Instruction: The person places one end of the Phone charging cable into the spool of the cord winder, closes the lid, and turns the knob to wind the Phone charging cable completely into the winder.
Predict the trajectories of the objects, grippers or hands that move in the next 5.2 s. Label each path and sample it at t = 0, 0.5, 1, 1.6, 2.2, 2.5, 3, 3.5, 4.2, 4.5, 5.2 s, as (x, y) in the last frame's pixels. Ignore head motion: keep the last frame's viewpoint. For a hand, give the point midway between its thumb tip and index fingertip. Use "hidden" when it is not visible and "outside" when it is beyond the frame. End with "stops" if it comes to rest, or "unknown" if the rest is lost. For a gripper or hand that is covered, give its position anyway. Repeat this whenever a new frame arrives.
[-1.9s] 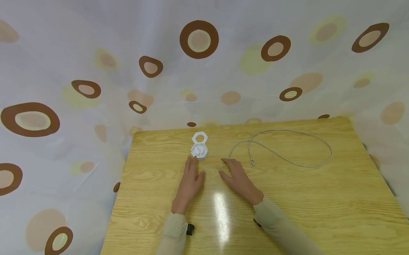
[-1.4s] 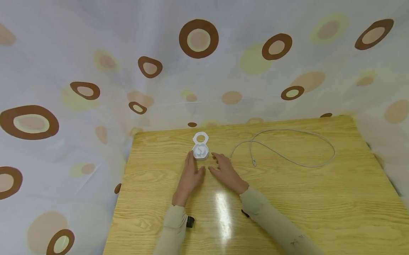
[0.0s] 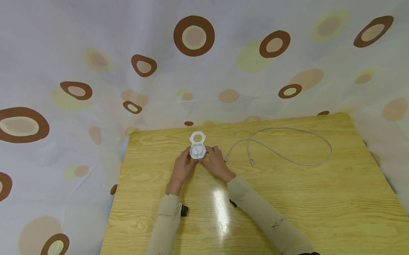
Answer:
white hexagonal cord winder: (197, 150) (199, 154) (202, 161) (205, 172) (215, 179) stops
left hand: (200, 152) (202, 156) (203, 164) (207, 174) (215, 181) (216, 182) (215, 178) stops
right hand: (207, 152) (207, 157) (207, 162) (211, 172) (220, 180) stops

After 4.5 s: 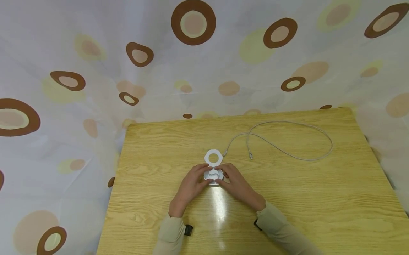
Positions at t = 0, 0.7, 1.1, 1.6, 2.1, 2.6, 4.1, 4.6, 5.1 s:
left hand: (217, 173) (217, 173) (216, 167) (220, 156) (230, 151) (243, 151) (248, 150) (243, 149) (239, 148)
right hand: (219, 173) (219, 173) (223, 169) (232, 163) (239, 156) (248, 149) (251, 140) (249, 143) (247, 147)

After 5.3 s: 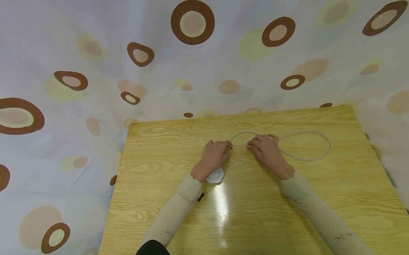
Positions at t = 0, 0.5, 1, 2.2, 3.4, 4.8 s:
gray phone charging cable: (327, 154) (322, 162) (317, 178) (286, 192) (295, 190) (292, 192)
left hand: (236, 146) (230, 149) (240, 151) (218, 154) (217, 170) (210, 169)
right hand: (250, 145) (251, 148) (246, 151) (259, 154) (233, 169) (221, 171)

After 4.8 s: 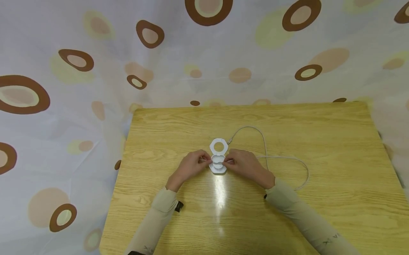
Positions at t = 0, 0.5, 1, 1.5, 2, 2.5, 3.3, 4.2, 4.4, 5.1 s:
left hand: (216, 160) (216, 160) (216, 160) (216, 163) (217, 163) (217, 162) (216, 160) (224, 163) stops

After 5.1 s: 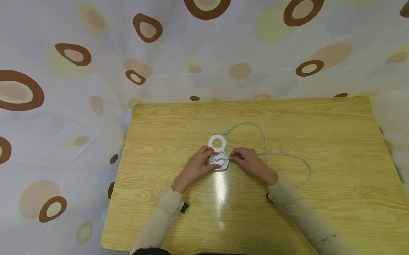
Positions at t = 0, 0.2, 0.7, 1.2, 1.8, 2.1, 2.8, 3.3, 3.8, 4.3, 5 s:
left hand: (224, 160) (221, 158) (215, 159) (216, 162) (216, 161) (211, 151) (213, 145) (214, 142) (218, 148) (222, 154) (225, 154)
right hand: (233, 158) (233, 158) (231, 156) (230, 155) (230, 156) (232, 151) (232, 144) (234, 140) (233, 144) (232, 150) (233, 152)

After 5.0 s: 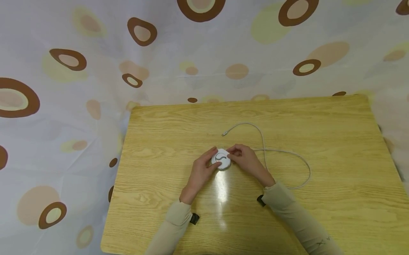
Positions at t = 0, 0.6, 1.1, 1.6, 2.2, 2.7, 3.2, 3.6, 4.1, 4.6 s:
white hexagonal cord winder: (221, 159) (221, 160) (221, 160) (221, 160) (220, 161) (227, 157) (231, 156) (229, 157) (233, 155) (239, 154)
gray phone charging cable: (299, 186) (299, 186) (299, 186) (299, 186) (299, 188) (298, 189) (296, 180) (294, 176) (274, 167) (218, 155)
left hand: (223, 155) (224, 155) (223, 155) (216, 163) (216, 163) (208, 161) (206, 158) (222, 158) (212, 157) (197, 156)
right hand: (231, 153) (232, 153) (232, 153) (226, 155) (220, 160) (226, 156) (230, 154) (229, 156) (232, 155) (238, 153)

